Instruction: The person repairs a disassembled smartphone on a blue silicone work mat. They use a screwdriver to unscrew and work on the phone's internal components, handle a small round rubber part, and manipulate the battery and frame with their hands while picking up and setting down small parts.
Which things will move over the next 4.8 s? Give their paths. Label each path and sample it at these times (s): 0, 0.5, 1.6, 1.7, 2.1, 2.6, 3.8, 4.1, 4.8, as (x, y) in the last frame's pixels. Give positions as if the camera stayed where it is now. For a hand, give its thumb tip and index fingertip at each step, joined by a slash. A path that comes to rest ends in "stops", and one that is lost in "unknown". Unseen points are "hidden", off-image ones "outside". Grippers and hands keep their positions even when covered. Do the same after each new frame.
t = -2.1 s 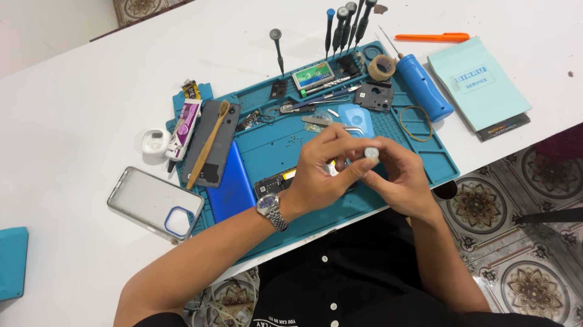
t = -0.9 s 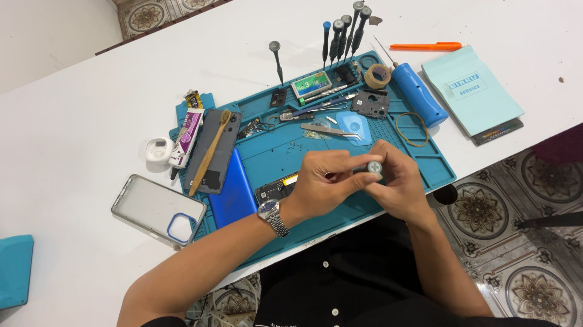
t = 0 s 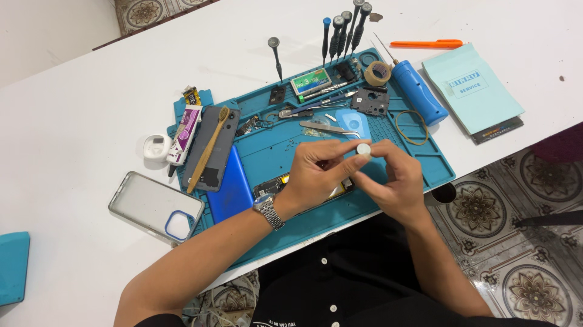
left hand: (362, 163)/(367, 145) (364, 167)/(371, 149) (367, 170)/(372, 153) (367, 170)/(373, 153) (364, 166)/(370, 148) (365, 172)/(364, 147) (355, 155)/(361, 137) stops
right hand: (354, 175)/(363, 156) (357, 174)/(353, 160) (355, 172)/(357, 156) (355, 171)/(354, 157) (357, 171)/(364, 154) (353, 181)/(357, 158) (374, 167)/(372, 142) (375, 164)/(375, 138) (371, 168)/(370, 140)

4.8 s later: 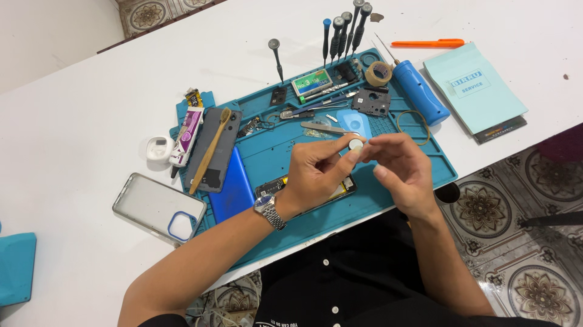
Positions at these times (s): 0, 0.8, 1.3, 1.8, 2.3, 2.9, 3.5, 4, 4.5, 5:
black precision screwdriver with silver cap: (353, 151) (359, 158) (357, 153) (357, 154) (358, 155) (355, 151) (357, 155) (358, 156) (357, 156) (362, 161)
left hand: (355, 155)/(361, 136) (361, 161)/(367, 142) (359, 159)/(364, 140) (360, 160)/(366, 141) (361, 161)/(365, 140) (355, 155)/(361, 136) (359, 160)/(365, 142) (360, 161)/(366, 143) stops
right hand: (373, 168)/(371, 140) (366, 180)/(362, 149) (376, 165)/(375, 139) (375, 168)/(371, 149) (351, 179)/(352, 156) (355, 176)/(351, 158) (373, 163)/(373, 144) (368, 174)/(366, 150) (373, 168)/(374, 146) (364, 178)/(363, 155)

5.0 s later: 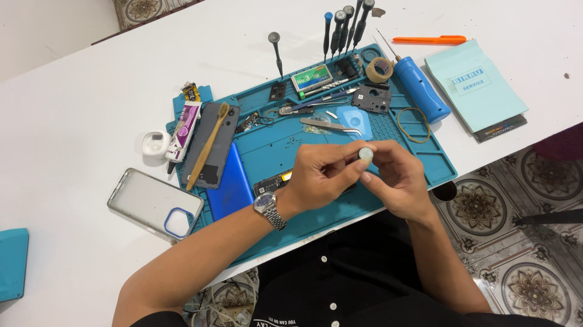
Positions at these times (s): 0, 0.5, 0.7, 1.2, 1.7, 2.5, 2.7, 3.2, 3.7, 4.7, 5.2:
left hand: (362, 162)/(369, 142) (363, 162)/(370, 144) (363, 161)/(369, 141) (361, 159)/(368, 142) (362, 161)/(369, 141) (363, 163)/(370, 144) (364, 164)/(371, 144) (363, 163)/(370, 143) (363, 161)/(370, 141) (360, 160)/(365, 143) (368, 171)/(369, 163)
right hand: (362, 176)/(362, 152) (371, 171)/(372, 146) (372, 170)/(373, 147) (376, 166)/(377, 146) (372, 170)/(370, 152) (373, 171)/(372, 148) (368, 172)/(368, 149) (369, 173)/(368, 150) (371, 176)/(369, 147) (353, 171)/(352, 155) (367, 171)/(368, 147)

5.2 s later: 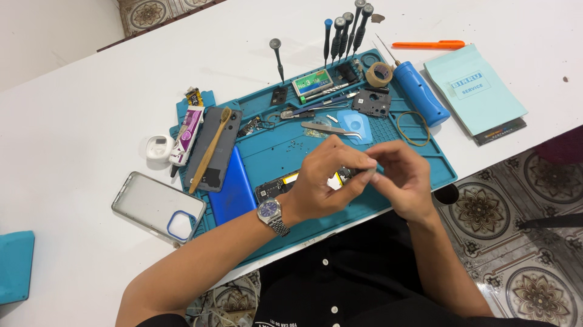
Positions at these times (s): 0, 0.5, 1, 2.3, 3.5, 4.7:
black precision screwdriver with silver cap: (365, 172) (356, 158) (356, 157) (373, 179) (374, 183) (372, 175)
left hand: (369, 174)/(370, 166) (358, 160)/(357, 149) (358, 160)/(358, 151) (379, 183)/(380, 174) (381, 189)/(384, 178) (378, 182)/(383, 171)
right hand: (368, 174)/(368, 151) (377, 172)/(377, 148) (359, 177)/(365, 152) (355, 181)/(363, 170) (361, 183)/(368, 172) (359, 180)/(368, 166)

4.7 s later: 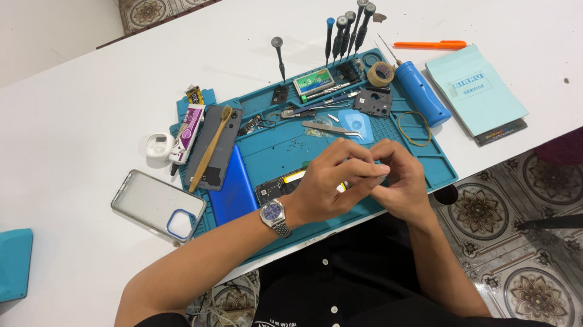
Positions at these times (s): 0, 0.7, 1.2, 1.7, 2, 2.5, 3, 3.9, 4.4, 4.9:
black precision screwdriver with silver cap: (373, 175) (365, 161) (367, 165) (363, 160) (363, 159) (366, 165) (368, 168) (364, 160) stops
left hand: (378, 182)/(384, 171) (370, 166)/(373, 155) (372, 172)/(378, 159) (368, 162)/(368, 155) (368, 162)/(371, 152) (372, 169)/(373, 161) (374, 174)/(376, 164) (368, 163)/(369, 154) stops
right hand: (359, 179)/(368, 166) (361, 178)/(366, 154) (362, 176)/(371, 160) (361, 171)/(366, 158) (358, 180)/(365, 154) (364, 180)/(378, 157) (370, 177)/(376, 160) (384, 177)/(386, 154) (381, 176)/(385, 155) (369, 188)/(371, 156)

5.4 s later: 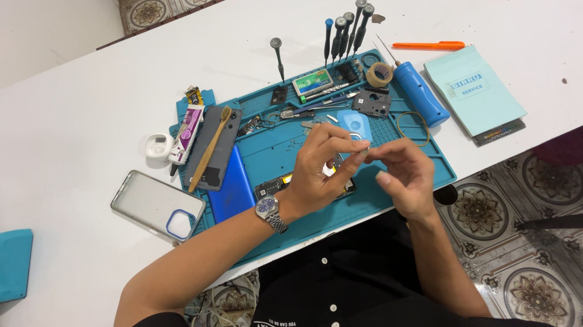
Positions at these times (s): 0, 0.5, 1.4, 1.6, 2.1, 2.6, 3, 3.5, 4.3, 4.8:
black precision screwdriver with silver cap: (362, 154) (365, 159) (364, 163) (362, 159) (359, 157) (350, 155) (361, 163) (372, 179) (364, 156) (370, 153)
left hand: (364, 158)/(364, 149) (368, 161)/(369, 154) (371, 166)/(372, 158) (368, 163)/(368, 155) (365, 160)/(364, 152) (353, 145)/(352, 138) (369, 164)/(367, 155) (379, 181)/(388, 168) (380, 289)/(376, 274) (394, 278)/(387, 269)
right hand: (379, 174)/(379, 150) (381, 173)/(380, 153) (371, 188)/(371, 157) (383, 180)/(383, 152) (385, 173)/(385, 151) (377, 180)/(375, 154) (357, 188)/(365, 162) (359, 182)/(355, 173) (359, 169)/(372, 140) (363, 166)/(383, 135)

